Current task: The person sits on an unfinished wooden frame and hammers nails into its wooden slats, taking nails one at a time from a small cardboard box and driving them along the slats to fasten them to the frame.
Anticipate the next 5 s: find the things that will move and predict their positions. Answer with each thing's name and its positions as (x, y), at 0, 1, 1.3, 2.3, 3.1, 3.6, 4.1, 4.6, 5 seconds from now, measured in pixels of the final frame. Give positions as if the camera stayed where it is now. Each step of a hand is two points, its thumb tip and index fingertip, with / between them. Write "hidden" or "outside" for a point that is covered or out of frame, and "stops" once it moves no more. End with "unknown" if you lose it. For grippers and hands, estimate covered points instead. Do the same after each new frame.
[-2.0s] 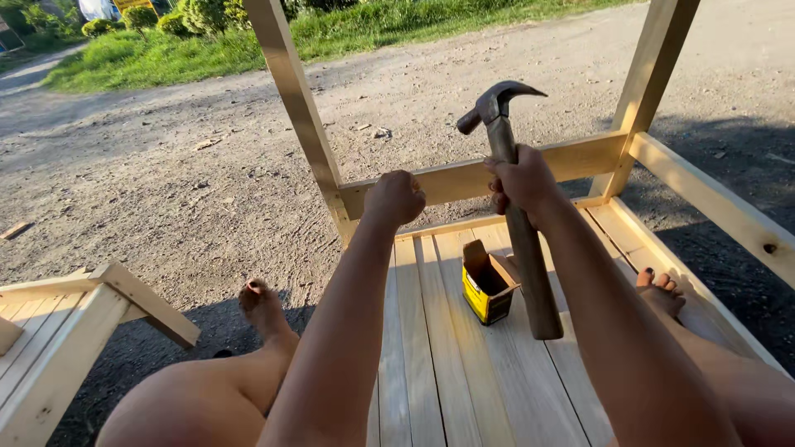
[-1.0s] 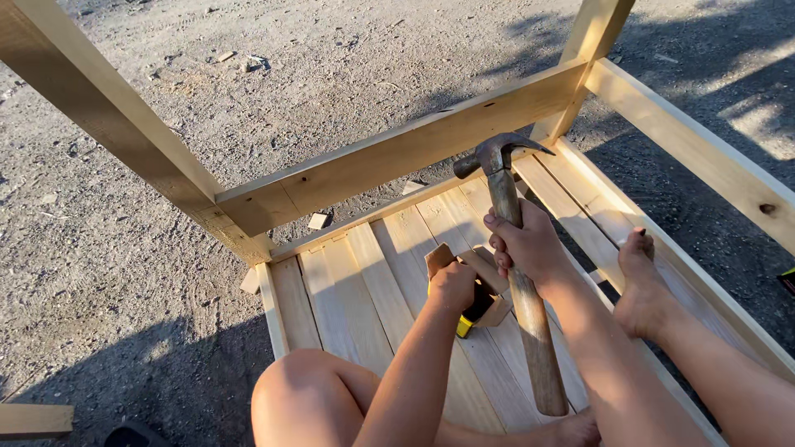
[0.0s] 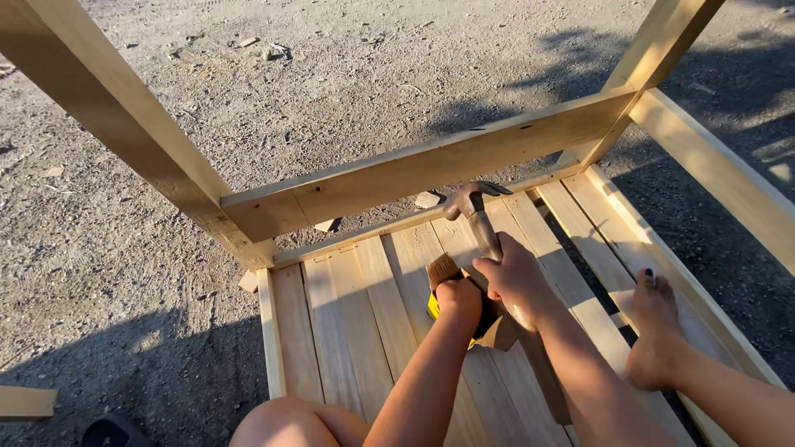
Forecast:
claw hammer with wooden handle: (509, 292) (493, 271) (409, 295) (426, 314) (427, 315) (429, 310) (416, 299) (408, 295) (429, 299)
yellow cardboard nail box: (466, 308) (494, 295) stops
small steel nail: hidden hidden (363, 300) (360, 254) (361, 254) (363, 257) (366, 257) (367, 259) hidden
left hand: (485, 289)/(478, 296) (467, 275)/(460, 271) (350, 289)/(356, 290) (363, 251)/(361, 253) (364, 254)/(362, 254) (367, 256)/(365, 255) (368, 258)/(366, 256) (370, 260)/(369, 257) (375, 283)/(373, 271)
right hand: (470, 258)/(482, 256) (475, 237)/(481, 252) (386, 260)/(400, 266) (412, 292)/(412, 301) (414, 294)/(417, 302) (415, 292)/(419, 300) (396, 280)/(409, 281) (392, 283)/(407, 283) (410, 286)/(425, 286)

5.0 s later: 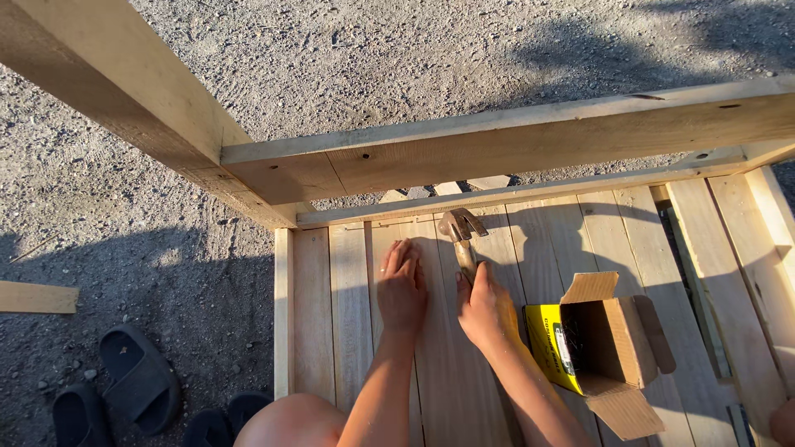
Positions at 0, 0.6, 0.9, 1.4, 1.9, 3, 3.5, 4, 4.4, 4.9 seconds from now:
claw hammer with wooden handle: (479, 296) (460, 291) (485, 307) (641, 369) (621, 379) (591, 368) (506, 352) (535, 330) (524, 330) (521, 329)
yellow cardboard nail box: (588, 345) (588, 345) (588, 345) (588, 345) (547, 311) (632, 318) stops
small steel nail: hidden hidden hidden hidden hidden (543, 298) (444, 275) (451, 221) (438, 222) (437, 225)
left hand: (415, 258)/(416, 242) (429, 260)/(417, 237) (418, 254)/(417, 229) (574, 290)/(572, 292) (543, 317)/(540, 309) (560, 305)/(556, 301) (444, 263)/(445, 266) (451, 219)/(446, 216) (441, 220)/(438, 219) (441, 226)/(437, 225)
right hand: (459, 274)/(477, 277) (438, 264)/(457, 265) (466, 275)/(482, 281) (640, 322)/(634, 331) (613, 331)/(607, 339) (571, 323)/(598, 322) (482, 331)/(497, 327) (518, 312)/(532, 308) (502, 312)/(519, 318) (502, 310)/(521, 318)

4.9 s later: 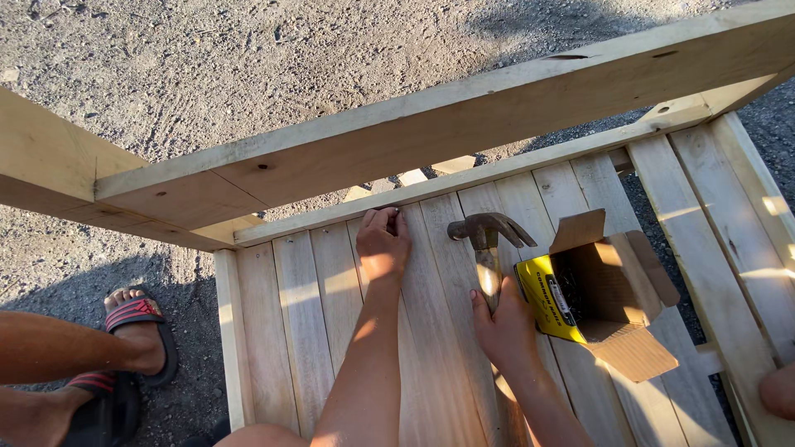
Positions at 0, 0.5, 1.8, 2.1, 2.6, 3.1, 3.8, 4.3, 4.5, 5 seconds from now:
claw hammer with wooden handle: (494, 310) (485, 305) (467, 285) (464, 279) (505, 304) outside (667, 268) (775, 330) outside outside
yellow cardboard nail box: (589, 289) (589, 289) (589, 289) (589, 289) (589, 289) (589, 289) (551, 261) (615, 319) (625, 312) (617, 302)
left hand: (400, 213)/(396, 212) (403, 213)/(401, 214) (420, 268)/(414, 243) (420, 264)/(414, 239) (417, 254)/(416, 231) (632, 287)/(639, 268) (573, 296)/(569, 278) (643, 335)/(640, 330) (655, 340)/(649, 335) (660, 340)/(649, 338)
right hand: (473, 293)/(494, 298) (463, 283)/(478, 287) (442, 265)/(459, 251) (435, 254)/(454, 244) (484, 266)/(498, 266) (647, 394)/(664, 370) (641, 255)/(658, 244) (749, 277)/(759, 271) (792, 346)/outside outside

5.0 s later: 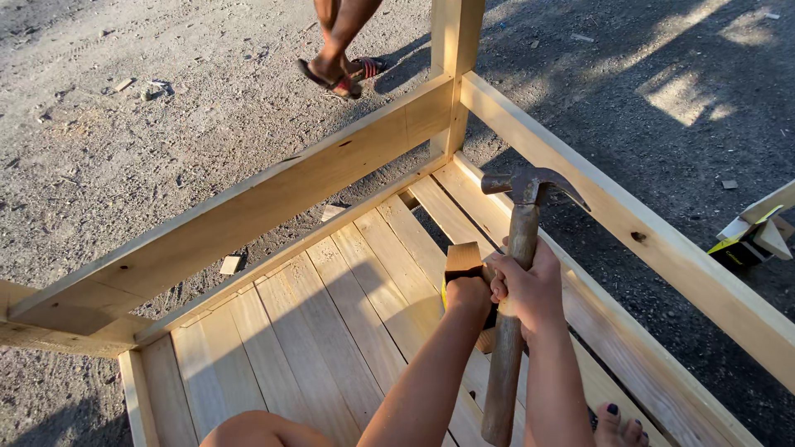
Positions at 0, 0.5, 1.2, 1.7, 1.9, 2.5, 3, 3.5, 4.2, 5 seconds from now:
claw hammer with wooden handle: (514, 296) (510, 313) (537, 294) (408, 313) (389, 302) (355, 309) (353, 308) (354, 306) (353, 307) (343, 305)
yellow cardboard nail box: (467, 288) (471, 296) (578, 287) (569, 302) stops
small steel nail: hidden hidden hidden (357, 276) (348, 271) (292, 276) (292, 272) (296, 270) stops
left hand: (486, 301)/(483, 303) (463, 290)/(461, 289) (524, 277)/(516, 266) (359, 272)/(361, 272) (354, 276)/(350, 267) (294, 277)/(295, 267) (294, 272)/(293, 271) (294, 271)/(295, 270) (301, 270)/(299, 268) (303, 272)/(303, 269)
right hand: (495, 258)/(505, 244) (490, 274)/(493, 265) (512, 270)/(519, 261) (389, 285)/(402, 284) (371, 287)/(384, 282) (338, 298)/(350, 288) (336, 297)/(349, 290) (335, 295)/(348, 291) (335, 295)/(348, 289) (325, 296)/(342, 292)

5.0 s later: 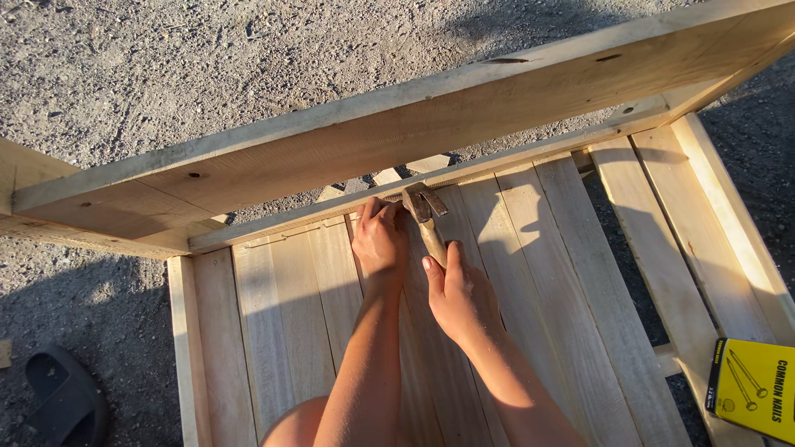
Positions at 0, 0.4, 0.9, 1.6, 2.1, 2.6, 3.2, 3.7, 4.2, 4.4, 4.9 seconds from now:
claw hammer with wooden handle: (448, 276) (462, 277) (468, 273) (484, 280) (634, 329) (611, 357) (621, 349) (604, 336) (500, 281) (507, 280) (508, 280)
small steel nail: hidden hidden hidden hidden hidden hidden hidden (596, 279) (420, 199) (426, 199) (420, 196)
left hand: (400, 212)/(400, 207) (402, 222)/(399, 213) (408, 245)/(403, 228) (406, 237)/(404, 220) (709, 366)/(754, 346) (682, 372)/(678, 365) (772, 384)/(772, 376) (606, 284)/(598, 275) (421, 201)/(419, 199) stops
right hand: (429, 258)/(448, 257) (443, 254)/(461, 258) (443, 249)/(461, 249) (464, 254)/(480, 255) (604, 302)/(624, 313) (597, 322)/(614, 335) (601, 315)/(622, 327) (585, 310)/(605, 316) (484, 256)/(501, 260) (491, 255)/(506, 261) (491, 257)/(507, 262)

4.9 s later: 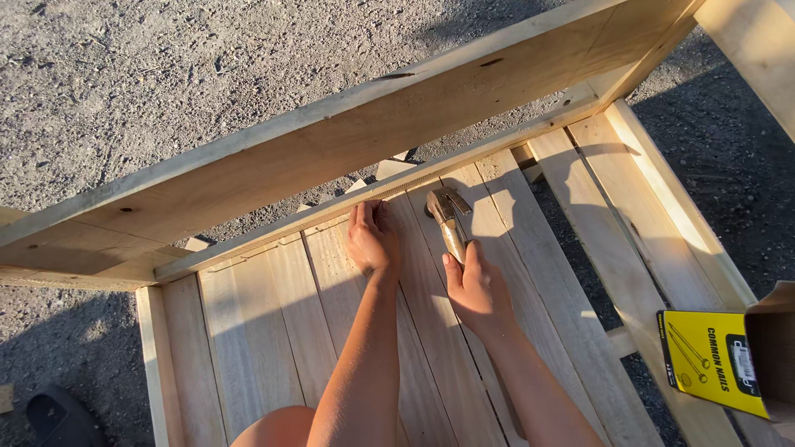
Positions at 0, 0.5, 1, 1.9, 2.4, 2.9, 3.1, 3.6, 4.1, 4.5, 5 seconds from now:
claw hammer with wooden handle: (467, 276) (468, 276) (469, 275) (471, 282) (445, 266) (454, 265) (461, 269) (459, 268) (442, 261) (440, 260) (470, 262)
small steel nail: (379, 205) (380, 205) (385, 203) (390, 204) (394, 205) (396, 203) (395, 203) hidden hidden hidden hidden
left hand: (380, 205)/(379, 207) (380, 205)/(381, 206) (387, 205)/(385, 203) (392, 205)/(389, 206) (392, 210)/(392, 208) (394, 206)/(394, 204) (395, 207)/(394, 204) (413, 264)/(403, 235) stops
right hand: (448, 256)/(466, 259) (448, 256)/(466, 259) (448, 255)/(467, 260) (449, 257)/(466, 263) (419, 245)/(438, 246) (432, 247)/(451, 249) (441, 247)/(456, 248) (439, 246)/(456, 249) (417, 244)/(437, 242) (418, 241)/(440, 240) (445, 245)/(466, 246)

